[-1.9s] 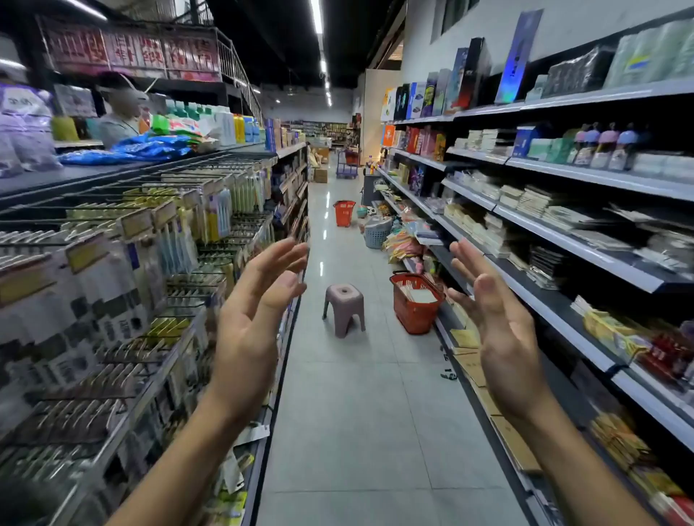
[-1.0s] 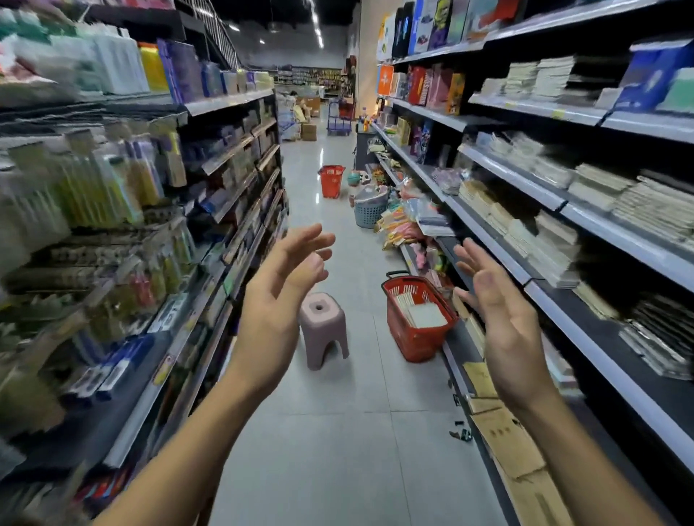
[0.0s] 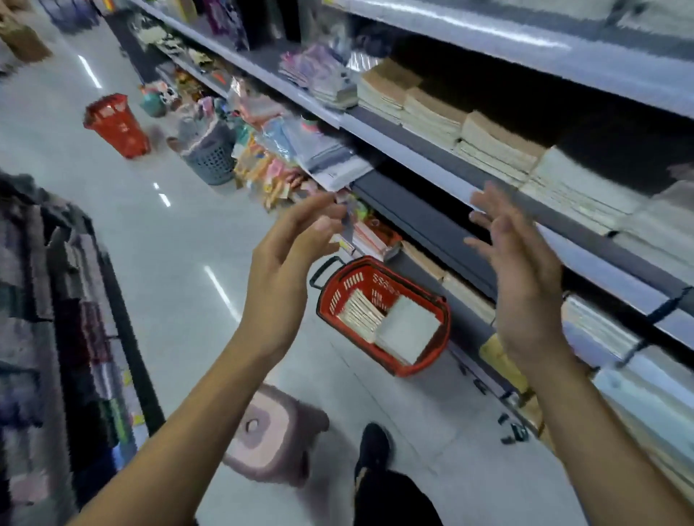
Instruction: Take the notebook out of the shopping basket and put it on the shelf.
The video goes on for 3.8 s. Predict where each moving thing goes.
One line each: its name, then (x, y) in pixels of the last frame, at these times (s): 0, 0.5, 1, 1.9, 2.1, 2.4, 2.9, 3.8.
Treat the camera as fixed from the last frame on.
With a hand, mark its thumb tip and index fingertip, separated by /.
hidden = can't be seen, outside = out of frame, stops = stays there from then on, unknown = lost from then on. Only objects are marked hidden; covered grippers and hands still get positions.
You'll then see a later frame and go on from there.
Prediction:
white spiral notebook: (408, 329) (408, 329) (408, 329) (408, 329) (408, 329) (405, 326) (395, 325) (474, 264)
left hand: (327, 219)/(338, 197) (389, 183)/(398, 184) (367, 257)/(377, 254) (357, 296)/(365, 289) (378, 306)/(383, 298) (382, 319)/(388, 316) (375, 311)/(379, 306) (442, 254)/(448, 248)
right hand: (501, 217)/(490, 184) (463, 222)/(470, 209) (404, 307)/(413, 301) (391, 319)/(400, 314) (396, 320)/(407, 320) (395, 331)/(412, 336) (391, 336)/(394, 335) (481, 280)/(484, 278)

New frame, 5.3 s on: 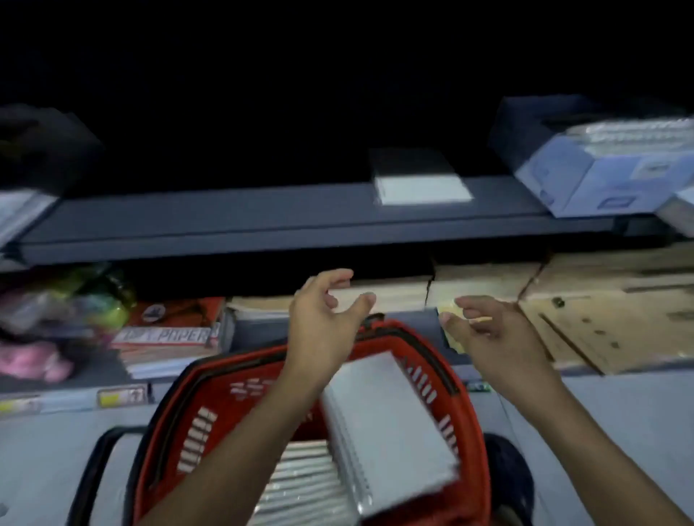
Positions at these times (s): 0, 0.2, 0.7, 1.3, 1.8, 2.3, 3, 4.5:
white spiral notebook: (388, 428) (388, 428) (381, 430) (434, 367) (441, 238) (417, 180) (417, 166) (414, 186)
left hand: (371, 294)/(355, 273) (364, 430)/(348, 410) (355, 463)/(353, 456) (365, 432)/(371, 383) (369, 280)/(373, 250) (395, 202)/(377, 186) (391, 181)/(380, 164) (334, 475)/(336, 465)
right hand: (442, 313)/(448, 305) (398, 438)/(413, 421) (391, 468)/(424, 444) (502, 410)/(486, 367) (496, 289)/(491, 253) (459, 198)/(471, 194) (469, 183)/(474, 181) (390, 463)/(414, 450)

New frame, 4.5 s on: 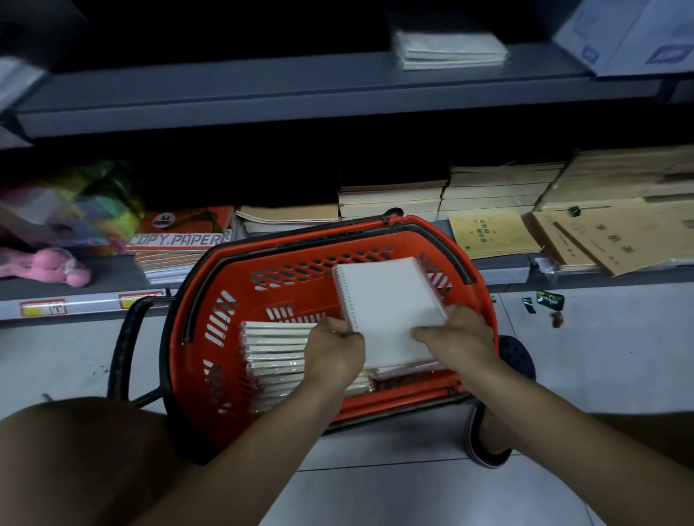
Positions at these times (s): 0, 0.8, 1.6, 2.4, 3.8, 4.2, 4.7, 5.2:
white spiral notebook: (391, 310) (406, 211) (442, 70) (436, 39) (447, 25) (447, 25) (447, 25) hidden
white spiral notebook: hidden (389, 306) (389, 306) (389, 306) (397, 318) (392, 311) (395, 152) (452, 95)
left hand: (354, 339)/(356, 332) (345, 274)/(340, 231) (423, 66)/(408, 39) (416, 33)/(396, 30) (372, 335)/(377, 333) (354, 329)/(358, 318) (320, 203)/(325, 174) (396, 116)/(381, 68)
right hand: (407, 330)/(428, 324) (468, 260)/(466, 229) (504, 64)/(497, 66) (490, 26)/(503, 27) (413, 320)/(419, 316) (414, 316)/(413, 310) (459, 186)/(451, 151) (523, 103)/(515, 75)

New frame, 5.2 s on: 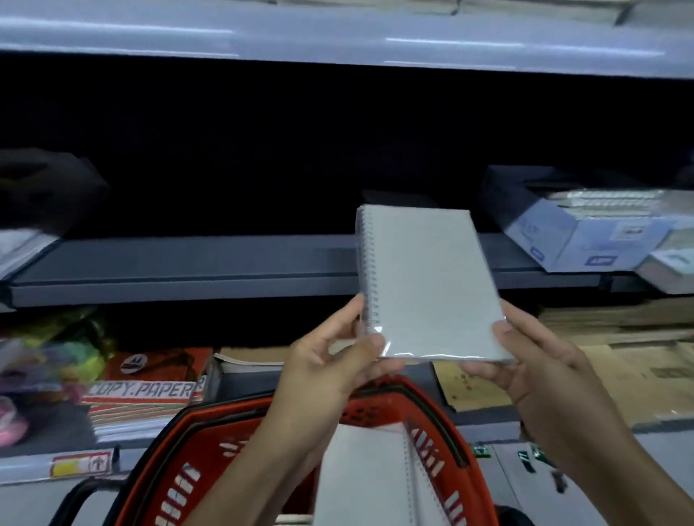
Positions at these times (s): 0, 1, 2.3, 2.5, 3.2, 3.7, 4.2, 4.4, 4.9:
white spiral notebook: (429, 283) (413, 212) stops
white spiral notebook: (367, 479) hidden (371, 500) (375, 505) (391, 425) (403, 424) (387, 445) (372, 407) (409, 377)
left hand: (384, 338)/(370, 291) (395, 222)/(381, 212) outside/(333, 515) (335, 509)/(341, 499) (322, 488)/(340, 440) (329, 392)/(347, 377) (373, 453)/(388, 417) (333, 419)/(358, 396) (356, 427)/(347, 363)
right hand: (495, 323)/(484, 301) (450, 228)/(463, 225) outside/(415, 517) outside (481, 482)/(472, 410) (428, 402)/(453, 454) (404, 398)/(388, 394) (438, 397)/(432, 387) (481, 422)/(457, 397)

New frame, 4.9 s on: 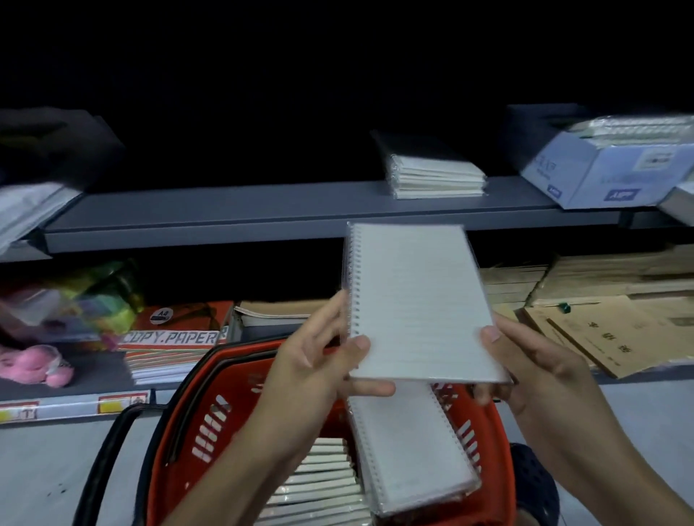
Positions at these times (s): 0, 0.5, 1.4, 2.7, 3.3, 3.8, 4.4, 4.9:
white spiral notebook: (420, 303) (445, 151) (424, 142) hidden (427, 147) (427, 147) (427, 147) hidden
white spiral notebook: (412, 445) (412, 445) (412, 445) (394, 431) (381, 365) (369, 285) (436, 271) (445, 140)
left hand: (369, 341)/(359, 287) (411, 161)/(395, 142) (406, 148)/(379, 134) (378, 484)/(380, 481) (333, 403)/(348, 393) (321, 365)/(314, 304) (395, 345)/(381, 289) (413, 160)/(409, 136)
right hand: (488, 334)/(466, 314) (496, 163)/(490, 165) (470, 151)/(481, 147) (410, 451)/(430, 452) (425, 379)/(414, 371) (432, 325)/(428, 286) (489, 316)/(493, 286) (491, 154)/(487, 149)

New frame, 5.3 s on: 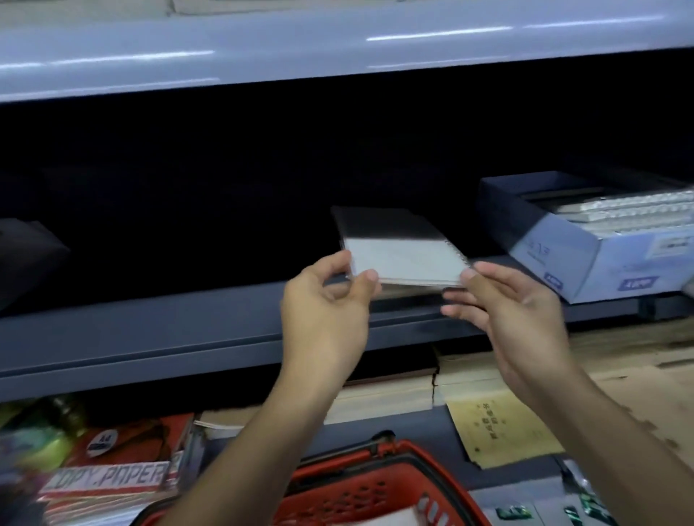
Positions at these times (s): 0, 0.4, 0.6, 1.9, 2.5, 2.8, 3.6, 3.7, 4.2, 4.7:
white spiral notebook: (399, 247) (392, 223) (395, 226) (399, 232) (399, 232) (399, 232) hidden hidden hidden hidden
white spiral notebook: outside outside outside outside outside outside (395, 231) (397, 231) (393, 216) (391, 249)
left hand: (370, 264)/(353, 246) (362, 237)/(347, 230) (356, 248)/(342, 238) outside outside outside (353, 248)/(351, 240) (368, 257)/(349, 243) (372, 238)/(347, 229) (347, 414)/(329, 376)
right hand: (467, 271)/(472, 266) (444, 233)/(452, 232) (467, 241)/(475, 233) outside outside outside/(482, 508) (443, 243)/(456, 245) (448, 263)/(465, 251) (439, 240)/(459, 226) (435, 395)/(450, 348)

